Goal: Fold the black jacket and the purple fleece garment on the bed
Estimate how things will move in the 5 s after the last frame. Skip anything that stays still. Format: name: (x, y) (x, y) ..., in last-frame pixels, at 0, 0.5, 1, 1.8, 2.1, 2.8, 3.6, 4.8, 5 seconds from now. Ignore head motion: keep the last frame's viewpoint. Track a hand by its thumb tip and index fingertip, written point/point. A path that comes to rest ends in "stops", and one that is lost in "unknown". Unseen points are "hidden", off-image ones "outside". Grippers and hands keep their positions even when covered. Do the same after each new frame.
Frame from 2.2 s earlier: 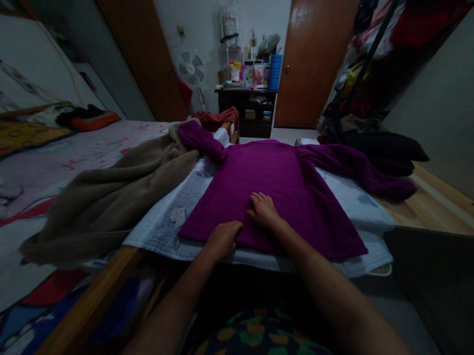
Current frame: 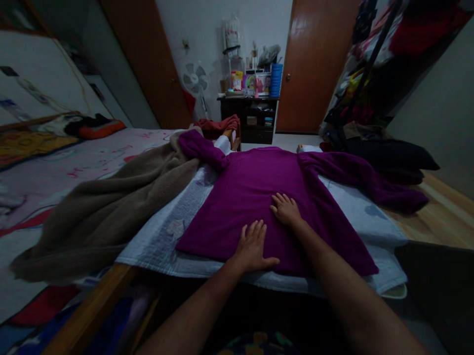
left hand: (280, 263)/(267, 227) (247, 211)/(238, 200) (238, 195)/(227, 188) (221, 179)/(220, 178) (224, 177)/(225, 172) (244, 189)/(239, 181) (269, 208)/(271, 203) unknown

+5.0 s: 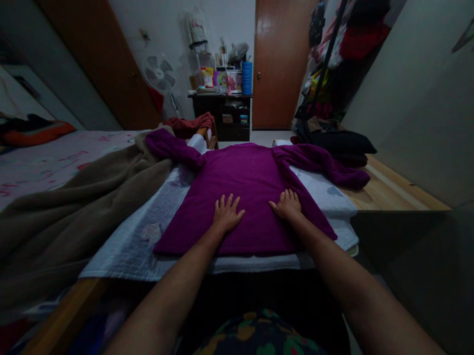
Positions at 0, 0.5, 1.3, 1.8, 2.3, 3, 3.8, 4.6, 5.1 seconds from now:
left hand: (244, 211)/(238, 198) (239, 211)/(237, 201) (219, 224)/(210, 209) (237, 222)/(231, 208) (253, 215)/(249, 201) (269, 198)/(265, 188) (294, 226)/(291, 208) (300, 238)/(296, 218) (303, 242)/(298, 219)
right hand: (270, 202)/(284, 193) (259, 215)/(263, 202) (268, 222)/(271, 209) (272, 224)/(275, 210) (266, 202)/(275, 192) (287, 189)/(283, 182) (304, 207)/(303, 201) (311, 216)/(306, 202) (316, 230)/(311, 220)

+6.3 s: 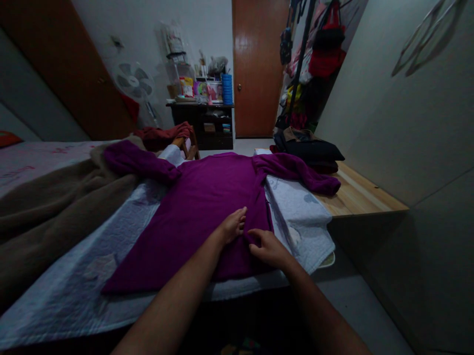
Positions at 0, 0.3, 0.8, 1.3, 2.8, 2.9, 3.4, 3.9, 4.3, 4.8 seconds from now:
left hand: (246, 207)/(250, 211) (250, 221)/(250, 202) (249, 225)/(259, 214) (254, 220)/(258, 209) (168, 184)/(168, 177) (178, 189)/(173, 180) (229, 185)/(231, 175) (219, 166)/(221, 167) (250, 197)/(260, 193) (248, 209)/(251, 205)
right hand: (250, 247)/(243, 239) (258, 234)/(253, 228) (310, 190)/(308, 190) (283, 166)/(279, 159) (244, 224)/(240, 221) (245, 223)/(239, 219) (248, 226)/(240, 220) (243, 230)/(235, 214) (247, 229)/(242, 223) (255, 243)/(253, 225)

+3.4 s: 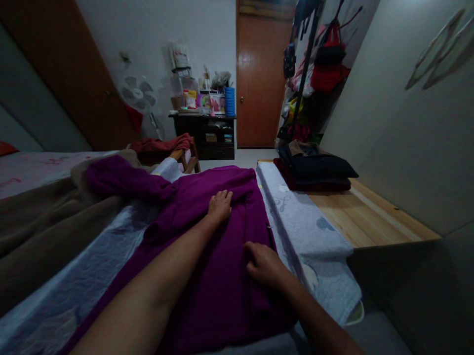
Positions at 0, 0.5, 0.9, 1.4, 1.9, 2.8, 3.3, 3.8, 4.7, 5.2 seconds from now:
purple fleece garment: (211, 233) (212, 228) (211, 231) (210, 236) (206, 242) (204, 247) (205, 239) (211, 225) (212, 212) (211, 212)
left hand: (230, 206)/(233, 194) (219, 183)/(221, 183) (254, 222)/(265, 217) (251, 238)/(256, 233) (262, 283)/(256, 244) (251, 302)/(258, 289) (241, 268)/(245, 261) (238, 199)/(233, 188) (227, 200)/(229, 192) (222, 196)/(226, 193)
right hand: (252, 263)/(243, 254) (246, 269)/(237, 246) (251, 269)/(245, 260) (262, 287)/(258, 260) (276, 329)/(280, 270) (286, 301)/(276, 298) (248, 234)/(249, 220) (246, 206)/(246, 206) (251, 171)/(250, 167) (248, 169)/(250, 168)

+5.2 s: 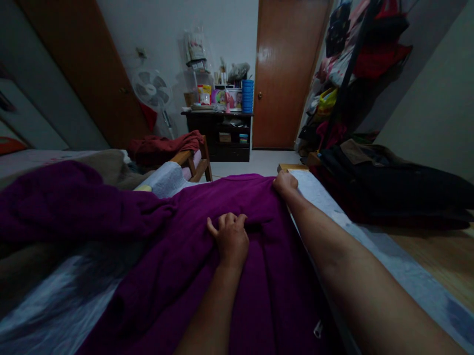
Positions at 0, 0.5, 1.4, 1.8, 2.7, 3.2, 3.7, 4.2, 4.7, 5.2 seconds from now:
purple fleece garment: (224, 256) (224, 259) (222, 264) (221, 282) outside (221, 352) (217, 337) (214, 316) (222, 291) (217, 288)
left hand: (242, 227)/(247, 220) (246, 233)/(250, 223) (249, 233)/(250, 224) (246, 237)/(247, 216) (125, 330)/(140, 291) (104, 317)/(81, 287) unknown
right hand: (277, 180)/(279, 179) (265, 193)/(272, 189) (263, 204)/(268, 200) (259, 247)/(272, 226) outside outside/(274, 354) (269, 248)/(265, 238) (266, 231)/(266, 220) (268, 231)/(264, 220) (266, 230)/(259, 220)

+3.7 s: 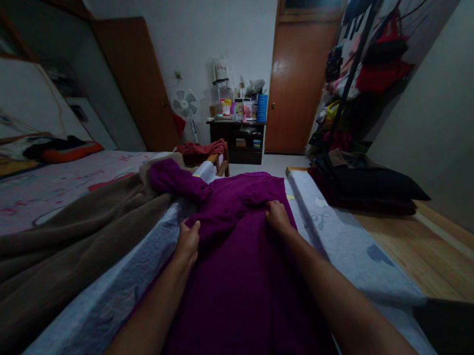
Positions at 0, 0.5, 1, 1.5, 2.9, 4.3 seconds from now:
purple fleece garment: (241, 242) (239, 237) (242, 232) stops
right hand: (269, 211)/(267, 208) (268, 206)/(269, 200) (270, 207)/(268, 201) (269, 205)/(265, 200) (254, 207)/(250, 206) (252, 213)/(248, 212)

